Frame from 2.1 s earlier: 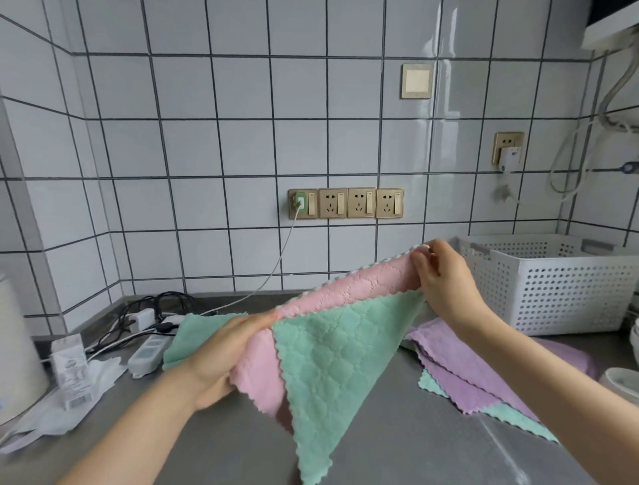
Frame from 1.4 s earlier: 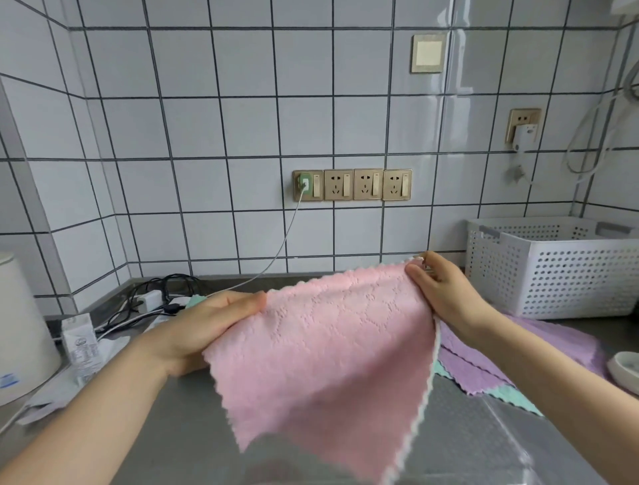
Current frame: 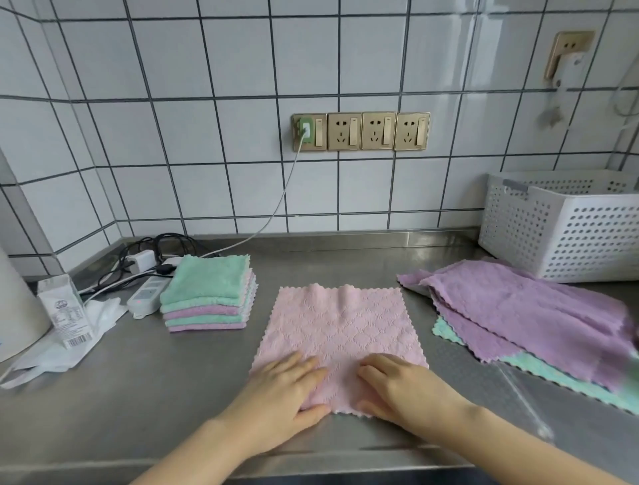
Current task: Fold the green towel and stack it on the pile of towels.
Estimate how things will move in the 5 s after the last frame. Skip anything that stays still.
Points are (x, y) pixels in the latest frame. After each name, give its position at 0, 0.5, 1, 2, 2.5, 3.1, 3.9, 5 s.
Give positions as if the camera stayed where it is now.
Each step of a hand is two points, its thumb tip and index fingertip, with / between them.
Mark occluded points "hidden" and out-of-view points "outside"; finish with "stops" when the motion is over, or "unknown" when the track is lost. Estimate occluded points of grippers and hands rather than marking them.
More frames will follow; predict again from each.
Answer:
green and pink towel: (339, 345) (341, 337) (340, 360) (340, 351) (340, 349) (325, 353) (357, 377) (354, 366)
left hand: (331, 405)/(323, 388) (261, 366)/(290, 356) (244, 364)/(250, 362) (260, 326)/(254, 339) (359, 418)/(349, 362) (362, 418)/(349, 364) (339, 399)/(329, 406) (320, 350)/(319, 325)
right hand: (354, 395)/(367, 389) (391, 399)/(382, 394) (426, 356)/(438, 363) (410, 322)/(418, 332) (368, 391)/(348, 381) (414, 394)/(414, 396) (389, 408)/(384, 408) (398, 325)/(406, 326)

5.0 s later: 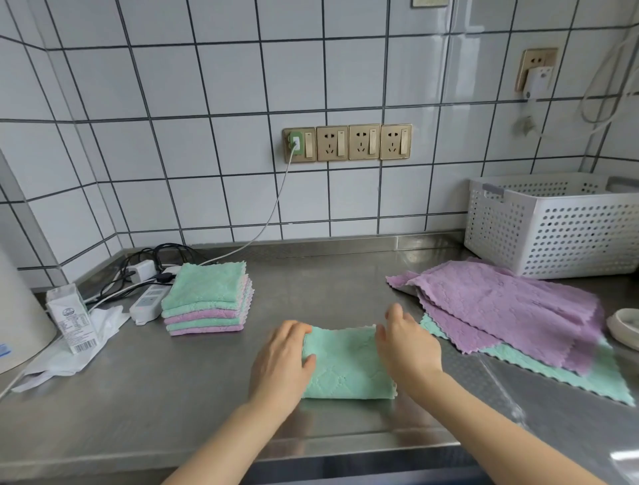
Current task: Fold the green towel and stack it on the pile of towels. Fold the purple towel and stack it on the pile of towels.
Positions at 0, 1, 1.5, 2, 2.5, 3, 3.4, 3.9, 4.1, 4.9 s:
green and pink towel: (346, 363) (344, 371) (228, 243) (216, 273) (215, 283) (204, 279) stops
purple and gray towel: (511, 307) (511, 307) (511, 307) (511, 307) (511, 307) (511, 307) (511, 307) (481, 294) (469, 286) (385, 287)
left hand: (312, 347)/(311, 324) (316, 365)/(319, 347) (189, 224)/(177, 206) (173, 280)/(167, 266) (157, 298)/(162, 282) (272, 301)/(283, 287) (433, 332)/(438, 320) (493, 315)/(489, 303) (456, 293)/(461, 304) (299, 217)/(300, 217)
right hand: (385, 321)/(392, 322) (374, 364)/(358, 333) (249, 249)/(234, 226) (238, 274)/(228, 254) (231, 284)/(233, 272) (372, 318)/(368, 317) (529, 362)/(539, 358) (542, 311)/(547, 318) (543, 281)/(545, 295) (520, 172)/(509, 191)

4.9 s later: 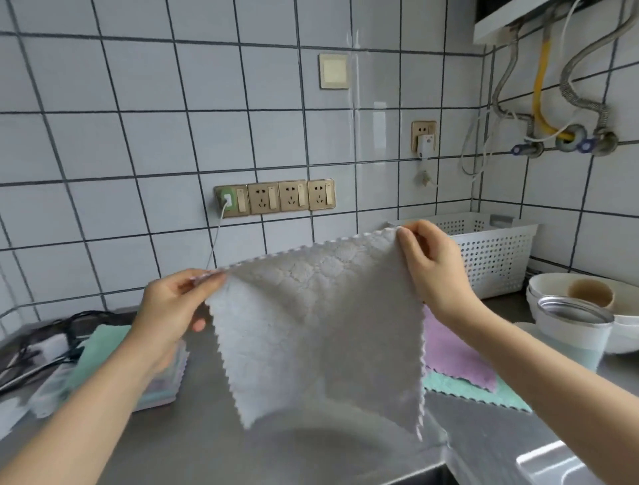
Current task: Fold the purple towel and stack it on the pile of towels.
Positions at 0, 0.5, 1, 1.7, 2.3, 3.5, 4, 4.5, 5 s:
purple and gray towel: (324, 330) (288, 421) (288, 412) (279, 393) (281, 394) (281, 408) (279, 402) (277, 392) (277, 395)
left hand: (222, 278)/(223, 278) (200, 373)/(183, 378) (235, 391)/(229, 353) outside/(262, 450) outside/(225, 465) (193, 400)/(191, 410) (192, 391)/(187, 403) (268, 449)/(262, 404) outside/(200, 430)
right hand: (400, 228)/(396, 243) (343, 331)/(354, 344) (325, 368)/(314, 355) (324, 450)/(312, 449) (364, 441)/(347, 433) (332, 356)/(342, 366) (328, 352)/(337, 362) (289, 426)/(280, 420) (356, 410)/(341, 395)

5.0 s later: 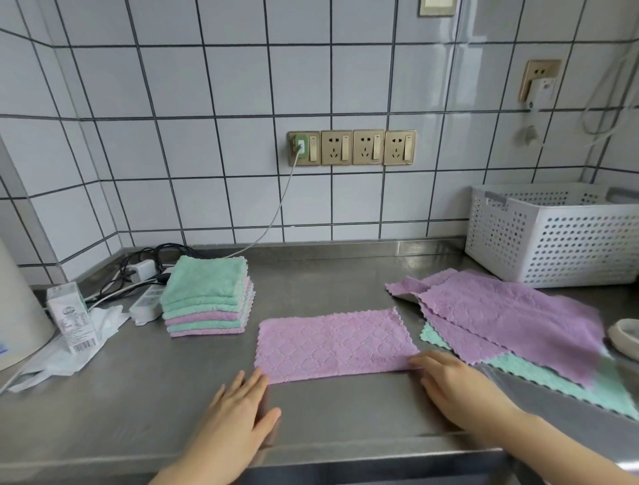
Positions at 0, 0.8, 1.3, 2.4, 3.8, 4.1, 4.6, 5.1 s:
purple and gray towel: (336, 345) (339, 344) (340, 355) (329, 341) (333, 354) (335, 347) (278, 290) (214, 279)
left hand: (276, 412)/(270, 361) (372, 383)/(383, 380) (345, 384)/(353, 378) (300, 355)/(295, 367) (298, 371)/(303, 343) (310, 355)/(284, 331) (243, 302)/(235, 268) (185, 287)/(184, 280)
right hand: (423, 375)/(407, 358) (381, 362)/(380, 372) (383, 384)/(375, 380) (352, 313)/(368, 326) (386, 364)/(371, 334) (378, 356)/(375, 347) (303, 308)/(302, 295) (235, 287)/(243, 264)

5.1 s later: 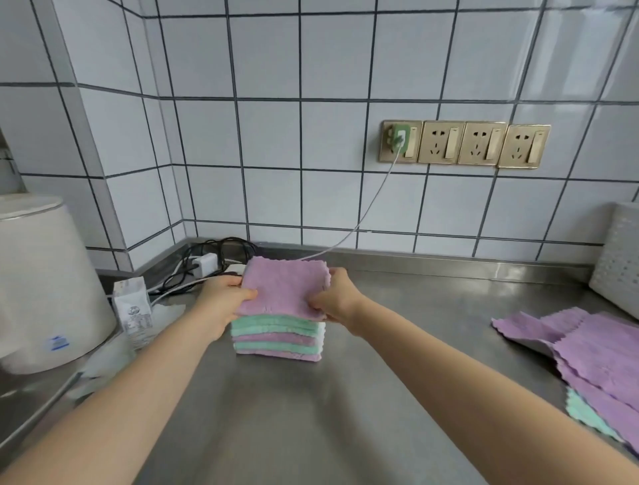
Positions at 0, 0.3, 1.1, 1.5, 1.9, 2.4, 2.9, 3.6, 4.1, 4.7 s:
purple and gray towel: (285, 287) (280, 271) (275, 276) stops
purple and gray towel: (604, 358) (604, 358) (604, 358) (604, 358) (603, 369) (568, 321) (464, 327) (390, 419) (394, 412) (398, 402)
left hand: (256, 297)/(255, 287) (252, 280)/(243, 262) (337, 306)/(342, 298) (568, 417)/(570, 407) outside (557, 328)/(582, 312) (509, 280)/(537, 269) (350, 336)/(348, 343) outside outside
right hand: (314, 304)/(322, 276) (314, 287)/(312, 254) (438, 357)/(428, 336) outside outside outside outside (549, 349)/(534, 348) outside outside

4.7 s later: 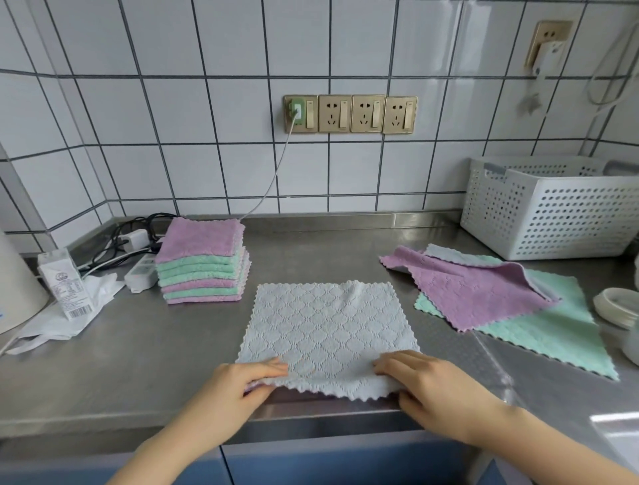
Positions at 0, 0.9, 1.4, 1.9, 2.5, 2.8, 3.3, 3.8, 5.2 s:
purple and gray towel: (329, 338) (327, 329) (327, 328) (326, 325) (326, 321) (323, 323) (323, 326) (306, 334) (327, 342)
left hand: (267, 386)/(296, 380) (244, 307)/(246, 313) (256, 314)/(251, 310) (251, 316)/(246, 313) (320, 360)/(320, 320) (326, 381)/(317, 328) (307, 396)/(296, 335) (370, 372)/(371, 332) (300, 329)/(309, 325)
right hand: (403, 395)/(376, 374) (394, 299)/(399, 312) (397, 301)/(398, 309) (399, 300)/(401, 307) (350, 349)/(344, 325) (371, 355)/(360, 336) (412, 359)/(393, 342) (371, 376)/(376, 382) (347, 307)/(370, 325)

